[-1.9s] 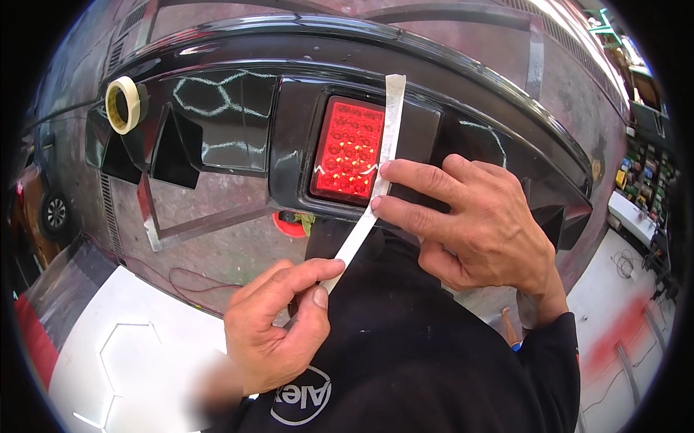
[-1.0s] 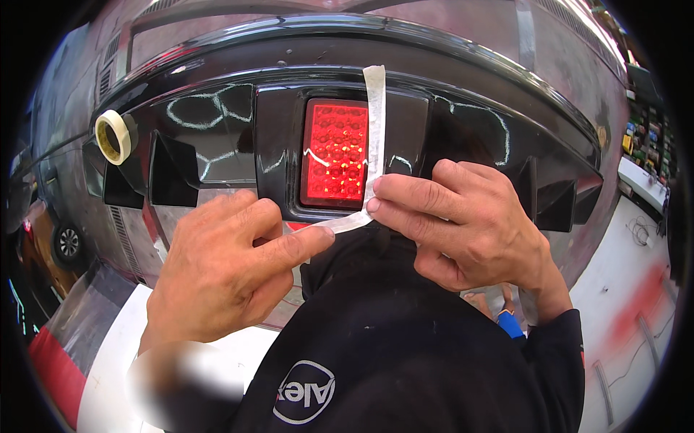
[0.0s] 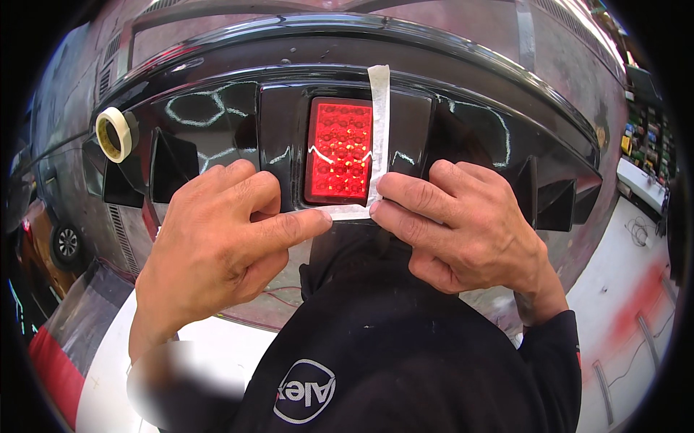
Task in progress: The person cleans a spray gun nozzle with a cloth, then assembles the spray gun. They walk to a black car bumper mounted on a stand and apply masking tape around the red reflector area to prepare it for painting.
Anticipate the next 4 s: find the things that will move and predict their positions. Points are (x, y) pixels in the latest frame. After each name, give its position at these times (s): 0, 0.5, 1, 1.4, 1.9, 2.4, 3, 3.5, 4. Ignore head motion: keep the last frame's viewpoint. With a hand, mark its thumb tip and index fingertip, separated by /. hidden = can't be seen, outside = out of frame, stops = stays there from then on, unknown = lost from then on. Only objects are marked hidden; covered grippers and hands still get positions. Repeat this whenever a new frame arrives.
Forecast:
strip of masking tape: (347, 213) (346, 212) (348, 209) (349, 210) (344, 210) (346, 210) (341, 207) (331, 207) (336, 205)
left hand: (263, 239)/(325, 218) (268, 229)/(325, 213) (272, 224)/(323, 208) unknown
right hand: (421, 244)/(394, 214) (421, 248)/(392, 212) (420, 248)/(392, 210) (429, 241)/(392, 211) (419, 251)/(381, 210) (434, 251)/(388, 199) (399, 261)/(364, 212) (399, 258)/(360, 209) (412, 248)/(353, 208)

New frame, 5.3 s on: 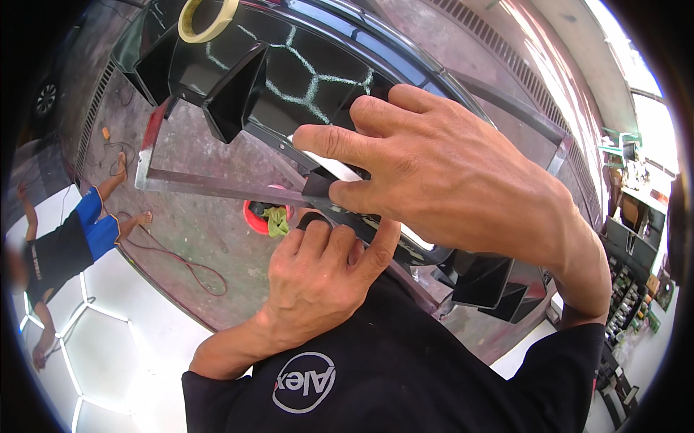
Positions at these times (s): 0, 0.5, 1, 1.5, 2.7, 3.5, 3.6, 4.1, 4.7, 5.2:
left hand: (349, 249)/(393, 216) (346, 246)/(390, 215) (338, 245)/(390, 215) (337, 250)/(393, 223) (332, 252)/(384, 209) (333, 249)/(386, 207) (331, 248)/(385, 207) (330, 246)/(383, 207) stops
right hand: (377, 199)/(362, 190) (411, 215)/(420, 200) (411, 214)/(427, 199) (403, 205)/(419, 192) (401, 207)/(420, 198) (399, 207)/(419, 198) (404, 205)/(421, 195) (413, 191)/(432, 186) (401, 192)/(423, 182) (416, 172)/(437, 162)

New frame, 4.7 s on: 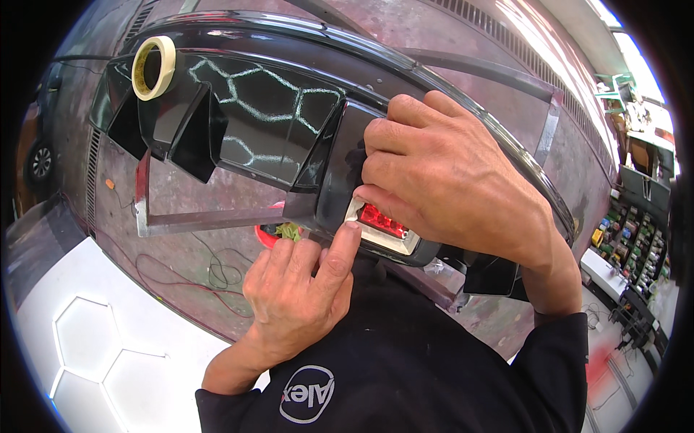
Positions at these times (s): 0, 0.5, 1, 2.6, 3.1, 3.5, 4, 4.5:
roll of masking tape: (154, 67) (154, 67) (154, 67) (154, 67) (154, 67) (154, 67) (155, 65) (79, 132)
left hand: (315, 264)/(351, 220) (316, 262)/(349, 220) (317, 265)/(350, 229) (380, 134)/(404, 91) (128, 112)/(119, 87) (137, 155)/(126, 130) (177, 91)/(162, 68) (112, 130)/(113, 113)
right hand: (369, 198)/(390, 183) (381, 173)/(402, 157) (382, 163)/(406, 131) outside outside outside outside/(362, 428) (382, 421)/(377, 423)

